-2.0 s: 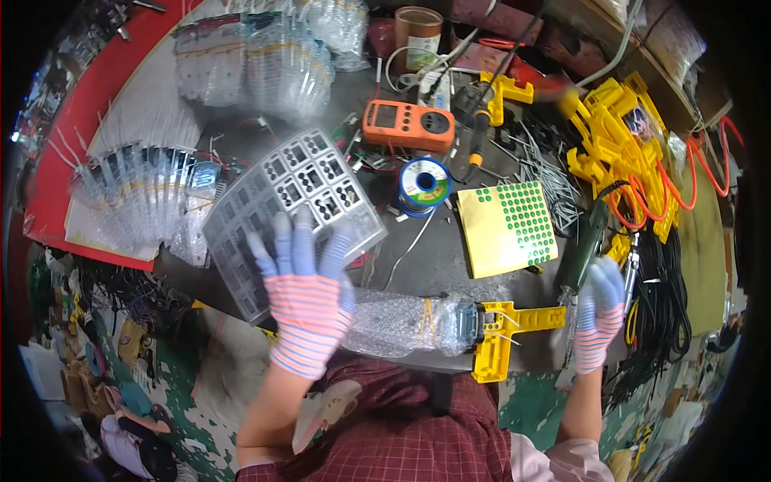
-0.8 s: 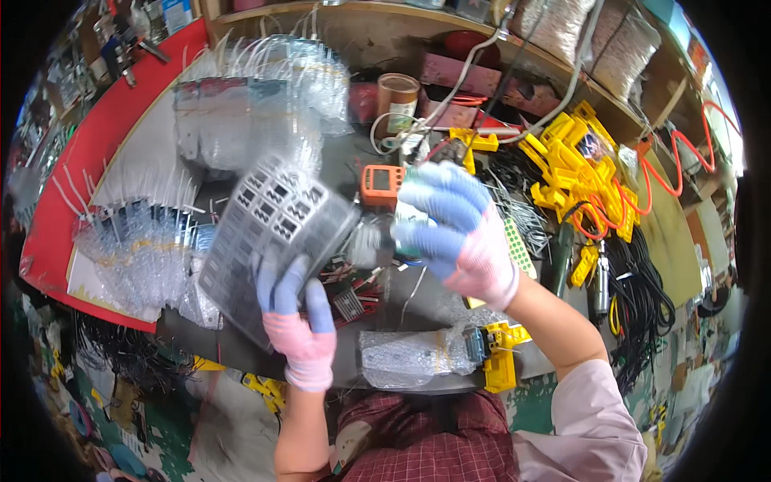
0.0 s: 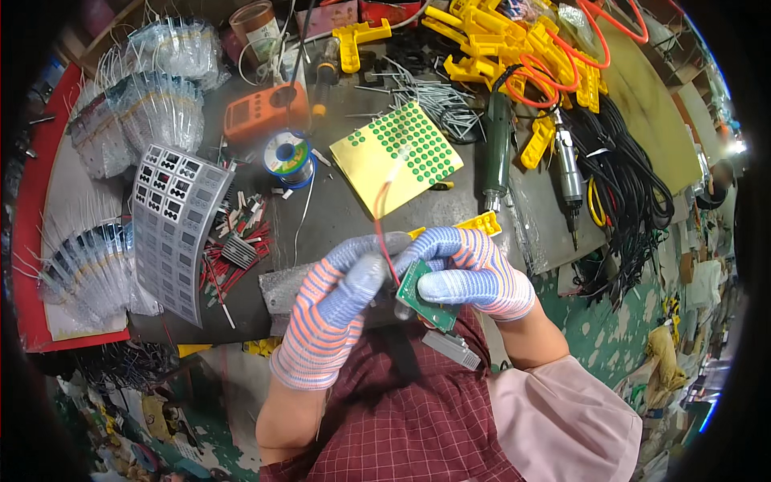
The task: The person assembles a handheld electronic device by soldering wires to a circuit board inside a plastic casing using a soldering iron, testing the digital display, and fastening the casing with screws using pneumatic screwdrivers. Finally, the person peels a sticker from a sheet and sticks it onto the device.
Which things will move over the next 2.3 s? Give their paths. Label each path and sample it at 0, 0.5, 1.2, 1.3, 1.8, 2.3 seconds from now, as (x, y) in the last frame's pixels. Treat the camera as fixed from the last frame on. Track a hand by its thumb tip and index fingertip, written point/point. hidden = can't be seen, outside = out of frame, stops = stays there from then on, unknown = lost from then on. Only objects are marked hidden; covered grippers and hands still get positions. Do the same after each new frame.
green circuit board with heatsink and red wires: (428, 298) (451, 282) (475, 277) (483, 275) (520, 262) (479, 314)
yellow device casing with bubble-wrapped blade: (404, 245) (404, 245) (404, 245) (404, 245) (386, 265) (364, 265)
left hand: (366, 261)/(388, 245) (420, 294)/(407, 280) (386, 307)/(387, 293) (387, 309)/(385, 300) (378, 305)/(366, 252) (365, 296)/(341, 246)
right hand: (423, 284)/(392, 267) (455, 254)/(438, 242) (451, 295)/(448, 270) (446, 337)/(435, 319) (496, 262)/(501, 247) (448, 314)/(457, 293)

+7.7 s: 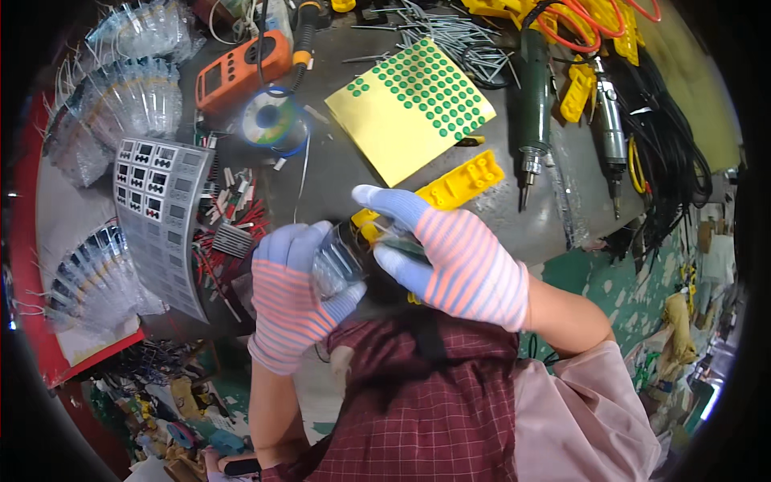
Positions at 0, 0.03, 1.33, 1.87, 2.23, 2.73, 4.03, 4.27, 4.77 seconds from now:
green circuit board with heatsink and red wires: (404, 242) (399, 239) (412, 228) (407, 224) (398, 216) (411, 213) (389, 224) stops
yellow device casing with bubble-wrapped blade: (355, 239) (356, 236) (383, 246) stops
coiled black power cord: hidden hidden hidden hidden hidden hidden (511, 46) (397, 16) (381, 20)
left hand: (352, 286)/(323, 226) (355, 286)/(331, 225) (369, 227)/(362, 212) (387, 253)/(376, 238) (381, 286)/(395, 275) (382, 296)/(378, 293) (532, 270)/(588, 248) (450, 267)/(448, 222) (360, 149)/(336, 104)
right hand: (385, 256)/(362, 187) (383, 250)/(363, 183) (449, 231)/(435, 213) (442, 220)/(435, 215) (434, 222)/(434, 207) (401, 229)/(405, 215) (505, 13)/(484, 37) outside/(377, 5) (347, 156)/(335, 112)

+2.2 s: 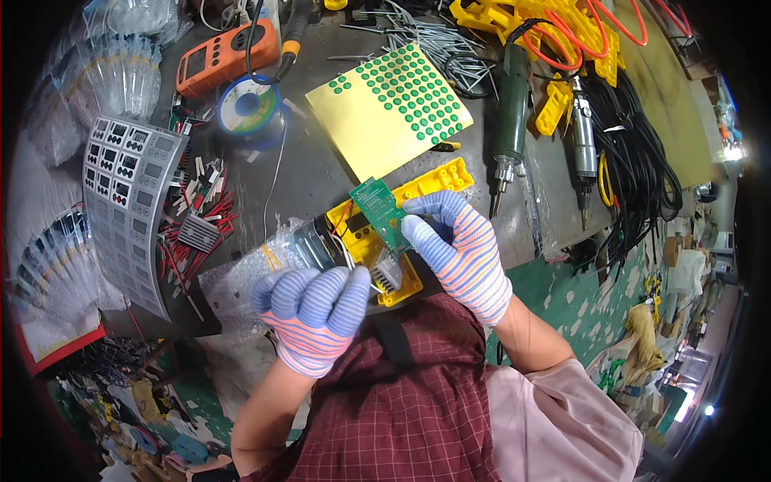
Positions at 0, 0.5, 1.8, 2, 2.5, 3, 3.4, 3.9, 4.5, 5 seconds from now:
coiled black power cord: hidden hidden (505, 57) (389, 18) (381, 17) (374, 20) (360, 6) (366, 39) (377, 61) (372, 65)
black and orange soldering iron: (292, 36) (292, 36) (292, 36) (292, 36) (292, 36) (292, 36) (292, 36) (473, 21) (478, 152) (474, 153)
left hand: (350, 288)/(366, 277) (349, 299)/(346, 295) (508, 274)/(568, 251) (429, 269)/(431, 222) (343, 143)/(323, 95) (310, 175)/(293, 142) (302, 204)/(293, 191) (331, 237)/(328, 220) (351, 220)/(349, 209) (353, 217)/(349, 206)
right hand: (407, 224)/(406, 210) (373, 231)/(376, 216) (506, 26)/(481, 46) outside/(371, 5) (338, 144)/(327, 100) (305, 157)/(320, 144) (354, 80)/(343, 53) (492, 17)/(476, 15) (493, 117)/(488, 124) (491, 115)/(484, 125)

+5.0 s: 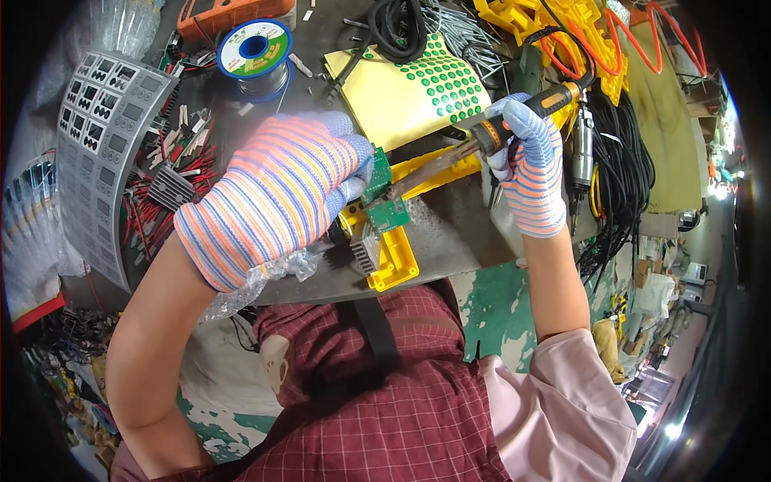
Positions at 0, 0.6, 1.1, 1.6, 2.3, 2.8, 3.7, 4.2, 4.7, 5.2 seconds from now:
black and orange soldering iron: (492, 135) (489, 136) (482, 132) (514, 141) (509, 138) (507, 136) (514, 137) (506, 134) (503, 132) (530, 130)
left hand: (349, 188)/(345, 175) (349, 192)/(353, 174) (347, 187)/(358, 170) (346, 194)/(353, 179) (344, 208)/(343, 182) (291, 239)/(285, 217) (360, 196)/(370, 175) (359, 196)/(369, 175) (365, 194)/(376, 173) (364, 194)/(376, 175)
right hand: (509, 101)/(499, 111) (508, 104)/(497, 113) (498, 100)/(494, 113) (534, 113)/(520, 120) (525, 108)/(512, 117) (523, 106)/(507, 115) (527, 109)/(512, 117) (521, 106)/(507, 116) (518, 102)/(503, 110) (550, 105)/(533, 101)

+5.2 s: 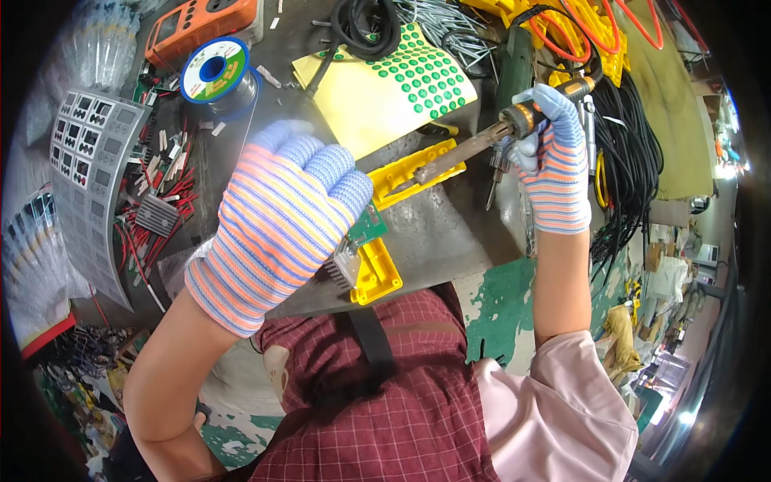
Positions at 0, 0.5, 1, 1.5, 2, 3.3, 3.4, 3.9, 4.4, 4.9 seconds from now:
black and orange soldering iron: (519, 120) (518, 127) (524, 152) (504, 157) (502, 157) (501, 148) (503, 150) (497, 157) (500, 155) (490, 152)
left hand: (338, 206)/(348, 186) (344, 208)/(352, 192) (342, 210)/(349, 193) (331, 220)/(342, 206) (307, 266)/(314, 237) (334, 227)/(342, 217) (335, 227)/(345, 213) (330, 228)/(349, 204) (337, 234)/(353, 206) (338, 232)/(357, 206)
right hand: (541, 90)/(523, 87) (535, 99)/(522, 104) (547, 122)/(534, 120) (525, 127)/(515, 123) (526, 127)/(517, 125) (522, 118)/(513, 118) (524, 120)/(514, 121) (518, 118)/(505, 126) (516, 120)/(504, 128) (507, 112)/(494, 126)

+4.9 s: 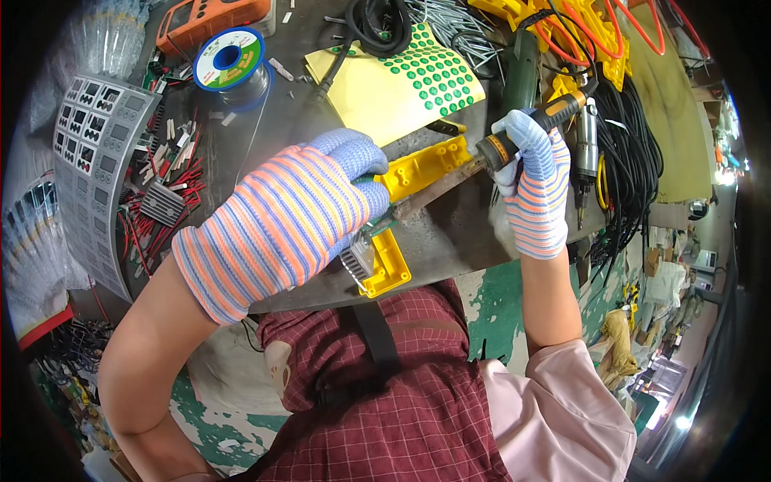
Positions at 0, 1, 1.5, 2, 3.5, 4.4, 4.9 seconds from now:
black and orange soldering iron: (498, 149) (514, 147) (510, 148) (504, 150) (502, 154) (492, 130) (491, 129)
left hand: (347, 226)/(366, 200) (346, 223)/(361, 198) (351, 221)/(363, 197) (338, 292)/(371, 286) (344, 223)/(363, 207) stops
right hand: (515, 111)/(501, 125) (533, 113)/(523, 120) (528, 115)/(523, 119) (522, 117)/(515, 121) (520, 118)/(511, 124) (509, 92)/(492, 105) (507, 90)/(493, 104)

